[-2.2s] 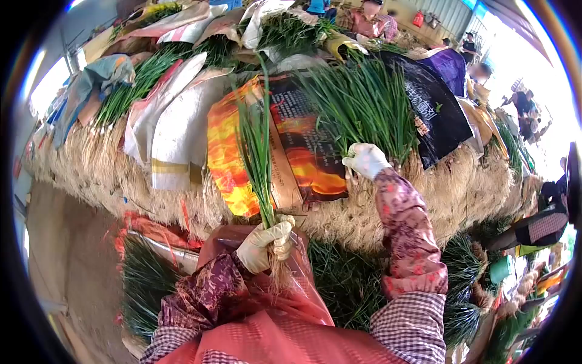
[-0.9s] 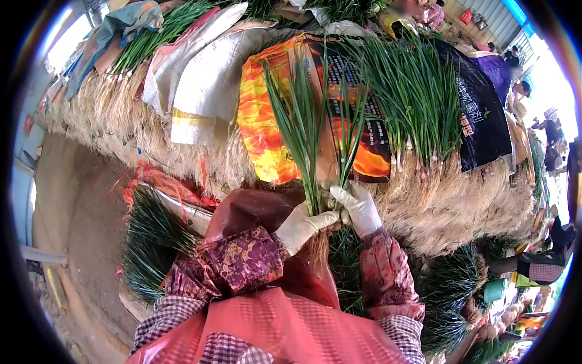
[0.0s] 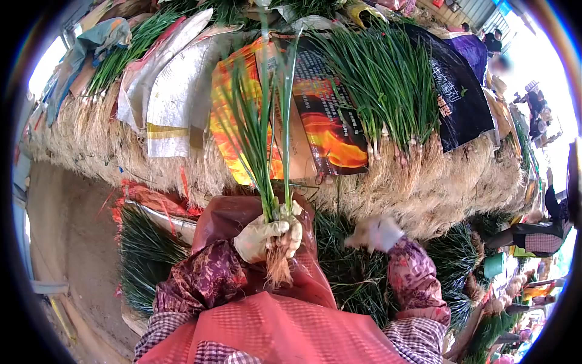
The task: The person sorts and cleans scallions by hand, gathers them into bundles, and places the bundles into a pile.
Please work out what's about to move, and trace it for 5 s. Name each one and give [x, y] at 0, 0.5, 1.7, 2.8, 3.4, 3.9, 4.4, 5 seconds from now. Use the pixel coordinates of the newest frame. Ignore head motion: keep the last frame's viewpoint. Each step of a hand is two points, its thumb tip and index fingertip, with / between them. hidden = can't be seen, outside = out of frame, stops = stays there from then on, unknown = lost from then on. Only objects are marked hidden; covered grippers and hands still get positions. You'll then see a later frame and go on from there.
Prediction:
large scallion bunch: [266, 182] [281, 164] [316, 174] [263, 201] [173, 89] [256, 163] [255, 172] [247, 189]
left hand: [289, 225]/[298, 213] [315, 207]/[323, 197] [323, 206]/[327, 215] [251, 255]/[272, 257] [186, 102]/[191, 100] [287, 186]/[295, 175] [284, 190]/[294, 189] [280, 220]/[283, 214]
right hand: [354, 245]/[362, 236] [339, 188]/[343, 187] [335, 182]/[329, 182] [359, 191]/[353, 191] [409, 147]/[419, 142] [380, 184]/[389, 158] [348, 125]/[359, 126] [290, 197]/[291, 194]

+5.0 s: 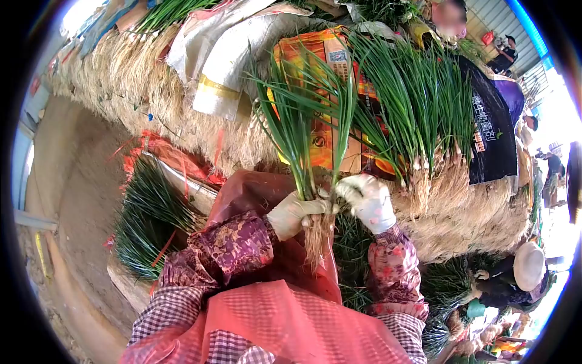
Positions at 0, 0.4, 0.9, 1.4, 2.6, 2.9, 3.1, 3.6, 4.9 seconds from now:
large scallion bunch: [303, 168] [299, 173] [306, 175] [315, 168] [311, 166] [313, 167] [307, 166] [309, 169] [298, 184]
left hand: [330, 207]/[332, 202] [318, 211]/[332, 206] [328, 204]/[335, 204] [337, 209]/[343, 202] [335, 203]/[339, 198] [335, 205]/[342, 199] [327, 208]/[334, 204] [330, 204]/[333, 195] [310, 234]/[315, 226]
right hand: [342, 187]/[342, 185] [327, 178]/[318, 179] [392, 188]/[399, 168] [355, 176]/[350, 174] [366, 172]/[370, 179] [338, 181]/[338, 187] [367, 190]/[370, 192] [354, 172]/[355, 160] [364, 246]/[370, 244]

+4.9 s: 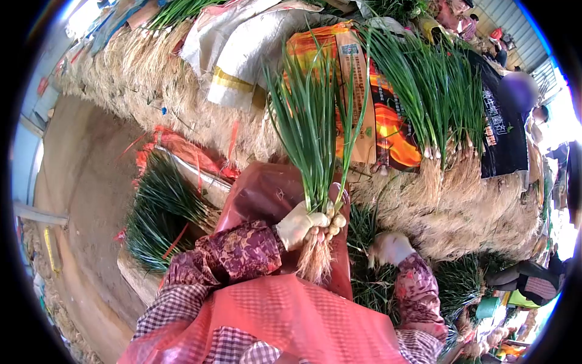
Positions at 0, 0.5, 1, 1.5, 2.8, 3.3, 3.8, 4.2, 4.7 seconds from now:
large scallion bunch: [316, 173] [324, 173] [333, 151] [323, 158] [334, 154] [331, 159] [338, 149] [327, 151] [308, 148]
left hand: [328, 223]/[333, 215] [338, 220]/[338, 216] [360, 187]/[361, 186] [342, 196]/[346, 191] [348, 196]/[354, 192] [348, 197]/[352, 196] [362, 187]/[362, 182] [351, 188]/[354, 182] [326, 187]/[329, 176]
right hand: [378, 239]/[384, 237] [382, 220]/[378, 218] [414, 131]/[422, 130] [350, 163]/[344, 164] [363, 170]/[363, 168] [383, 187]/[383, 176] [389, 162]/[398, 132] [352, 161]/[351, 159] [363, 211]/[364, 199]

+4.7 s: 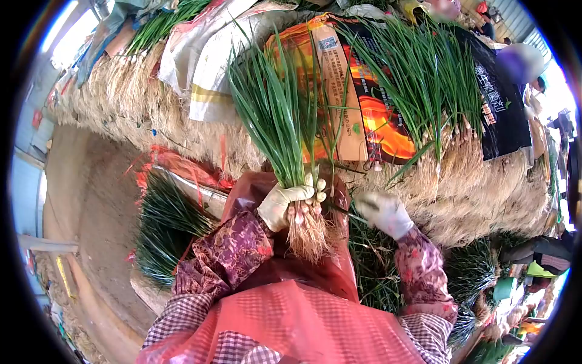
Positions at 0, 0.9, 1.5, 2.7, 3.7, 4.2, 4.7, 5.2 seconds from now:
large scallion bunch: [288, 155] [265, 164] [284, 152] [302, 171] [324, 168] [282, 172] [245, 174] [95, 209]
left hand: [312, 193]/[314, 181] [273, 194]/[285, 173] [297, 197]/[299, 184] [321, 207]/[327, 196] [346, 209]/[352, 198] [306, 203]/[311, 190] [267, 199]/[277, 188] [126, 214]/[125, 195]
right hand: [357, 211]/[358, 198] [324, 187]/[335, 173] [377, 229]/[376, 220] [352, 195]/[346, 191] [349, 184]/[345, 170] [344, 241]/[344, 241] [275, 247]/[272, 249] [353, 227]/[352, 230]

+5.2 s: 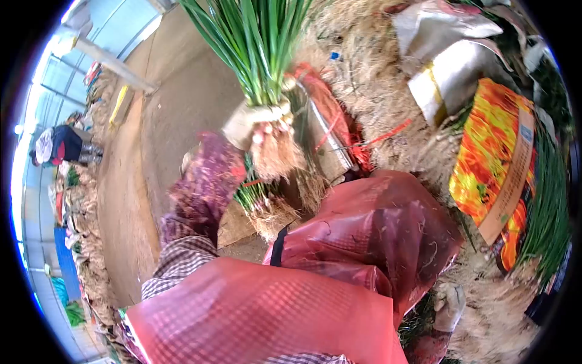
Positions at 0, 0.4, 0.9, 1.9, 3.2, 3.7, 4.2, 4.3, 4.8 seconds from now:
large scallion bunch: [262, 77] [295, 139] [337, 147] stops
small scallion bunch: hidden hidden hidden [476, 262] [491, 241] [500, 231] [485, 223] stops
left hand: [286, 113]/[293, 91] [308, 172]/[308, 164] [362, 143]/[365, 127] [463, 274]/[460, 279] [488, 266]/[484, 272] [492, 264]/[495, 262] [475, 262]/[480, 254] [474, 260]/[477, 255] [471, 256]/[476, 254]
right hand: [448, 289]/[443, 289] [435, 317]/[432, 317] [505, 281]/[512, 277] [466, 283]/[463, 283] [515, 267]/[523, 263] [505, 243]/[502, 242] [486, 241]/[487, 237] [484, 242]/[488, 236] [475, 276]/[483, 264]

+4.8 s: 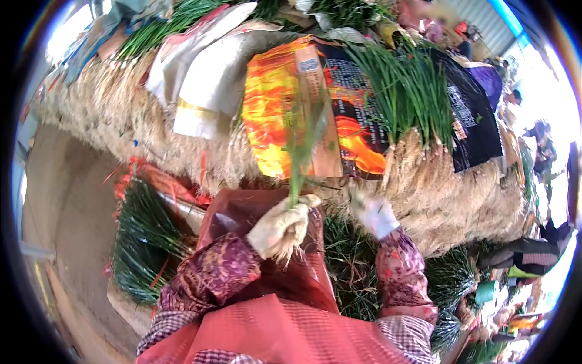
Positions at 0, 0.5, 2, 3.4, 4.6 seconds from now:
small scallion bunch: [296, 177] [304, 177] [286, 166] [324, 179] [317, 189]
left hand: [306, 209]/[317, 200] [324, 200]/[333, 197] [305, 170]/[321, 164] [348, 205]/[353, 205] [330, 218]/[333, 215]
right hand: [354, 208]/[351, 194] [386, 137]/[388, 142] [404, 185]/[415, 174] [377, 182]/[374, 183] [388, 226]/[402, 222]

